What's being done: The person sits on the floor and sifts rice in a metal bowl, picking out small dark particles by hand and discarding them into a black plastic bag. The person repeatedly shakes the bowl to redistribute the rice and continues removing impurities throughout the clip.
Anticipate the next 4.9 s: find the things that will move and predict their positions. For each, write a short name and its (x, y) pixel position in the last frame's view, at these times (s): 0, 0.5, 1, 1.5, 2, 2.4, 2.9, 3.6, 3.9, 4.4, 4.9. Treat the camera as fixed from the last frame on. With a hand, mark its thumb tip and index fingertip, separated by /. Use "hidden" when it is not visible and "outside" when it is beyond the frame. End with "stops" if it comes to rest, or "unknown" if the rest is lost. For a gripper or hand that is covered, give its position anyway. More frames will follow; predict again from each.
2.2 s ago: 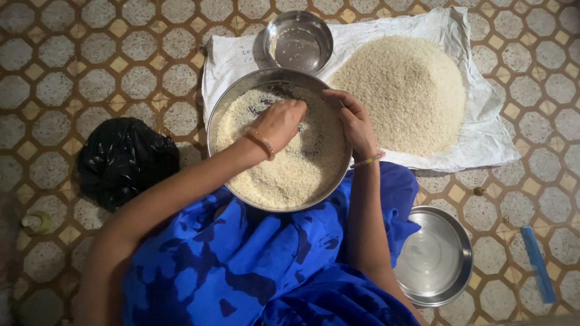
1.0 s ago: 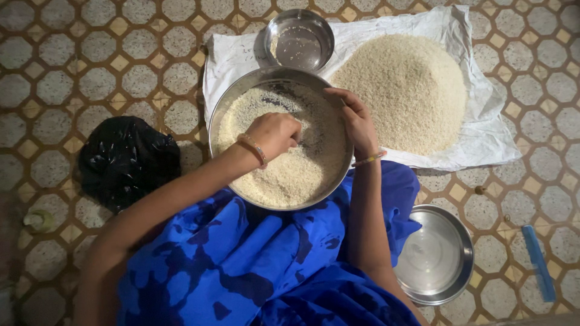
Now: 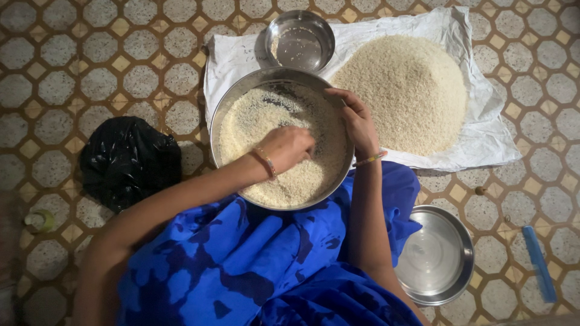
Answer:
left hand: (309, 158)/(305, 155) (270, 119)/(267, 121) (208, 109)/(213, 103) (337, 198)/(338, 173) (287, 143)/(288, 130) (291, 173)/(298, 164) (267, 184)/(253, 187) (281, 186)/(265, 191) (286, 188)/(274, 192) (304, 205)/(318, 194) (274, 146)/(269, 106)

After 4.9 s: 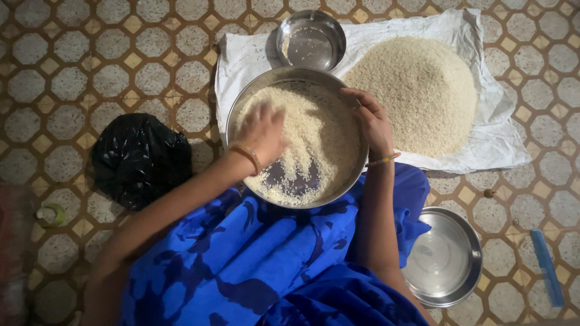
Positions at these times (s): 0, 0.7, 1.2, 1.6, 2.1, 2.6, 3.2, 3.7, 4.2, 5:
left hand: (290, 144)/(285, 104) (289, 185)/(288, 153) (292, 158)/(285, 119) (299, 153)/(294, 110) (306, 154)/(304, 112) (313, 145)/(308, 108) (349, 152)/(335, 121) (300, 165)/(306, 163) (291, 156)/(294, 153) (286, 145)/(283, 105)

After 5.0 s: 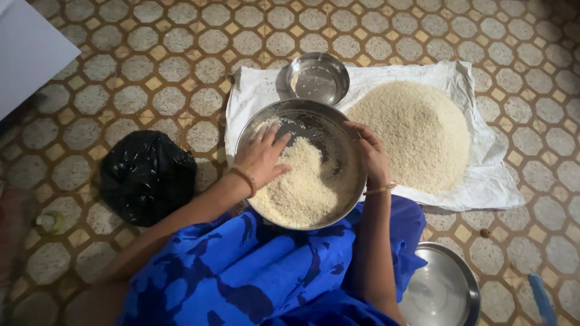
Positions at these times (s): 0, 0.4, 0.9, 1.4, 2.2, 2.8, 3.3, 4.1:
round metal sieve with rice: (301, 164) (301, 163) (299, 163) (298, 164) (297, 163) (297, 165) (297, 165) (284, 143)
left hand: (289, 169)/(289, 132) (283, 166)/(282, 153) (278, 158)/(276, 157) (275, 145)/(275, 142) (288, 174)/(278, 143) (306, 178)/(307, 146) (260, 118)/(264, 115) (218, 105)/(243, 115)
right hand: (354, 141)/(346, 126) (354, 141)/(345, 124) (353, 142)/(344, 125) (353, 141)/(344, 126) (353, 143)/(344, 126) (352, 144)/(344, 126) (352, 142)/(343, 124) (363, 153)/(351, 140)

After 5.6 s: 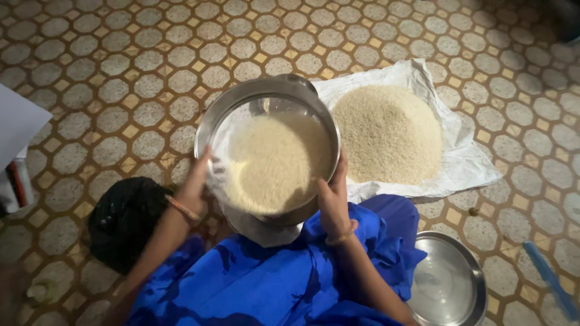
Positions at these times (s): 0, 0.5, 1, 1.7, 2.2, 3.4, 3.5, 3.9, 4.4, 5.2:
round metal sieve with rice: (267, 149) (251, 160) (267, 167) (286, 174) (287, 179) stops
left hand: (209, 149)/(222, 156) (188, 138)/(211, 156) (206, 159)/(216, 160) (233, 172)/(225, 157) (270, 158)/(268, 157) (273, 158)/(274, 154) (278, 158)/(277, 155) (289, 160)/(285, 159) (286, 154)/(283, 153) (278, 153)/(281, 150)
right hand: (316, 179)/(337, 142) (328, 169)/(322, 152) (335, 166)/(327, 155) (340, 164)/(339, 150) (335, 156)/(326, 133) (336, 160)/(329, 136) stops

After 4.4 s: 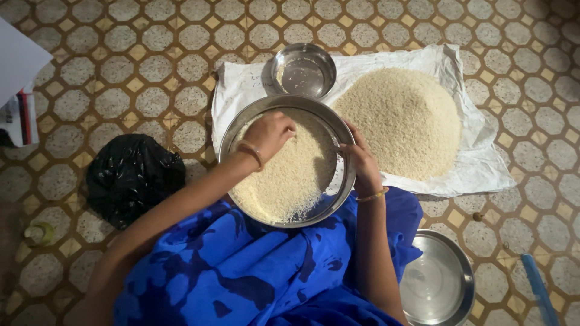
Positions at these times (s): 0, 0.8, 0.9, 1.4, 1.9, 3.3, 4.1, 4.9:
left hand: (292, 134)/(290, 132) (283, 131)/(288, 129) (282, 131)/(287, 129) (292, 161)/(286, 127) (263, 152)/(270, 155) (296, 164)/(299, 163) (294, 169)/(301, 157) (245, 115)/(250, 106)

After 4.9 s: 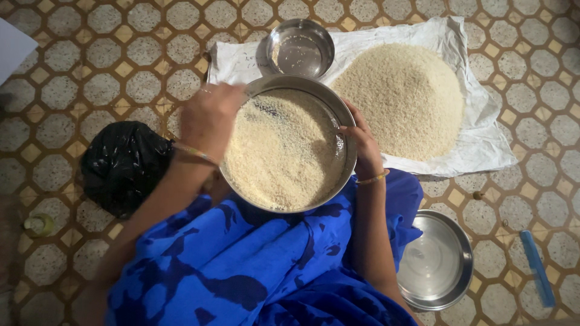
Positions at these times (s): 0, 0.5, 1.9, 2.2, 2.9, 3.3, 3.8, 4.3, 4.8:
left hand: (238, 97)/(243, 88) (248, 111)/(250, 100) (328, 193)/(337, 165) (279, 161)/(282, 158) (301, 195)/(307, 154) (293, 193)/(291, 149) (289, 173)/(277, 130) (294, 167)/(290, 128) (282, 195)/(274, 190)

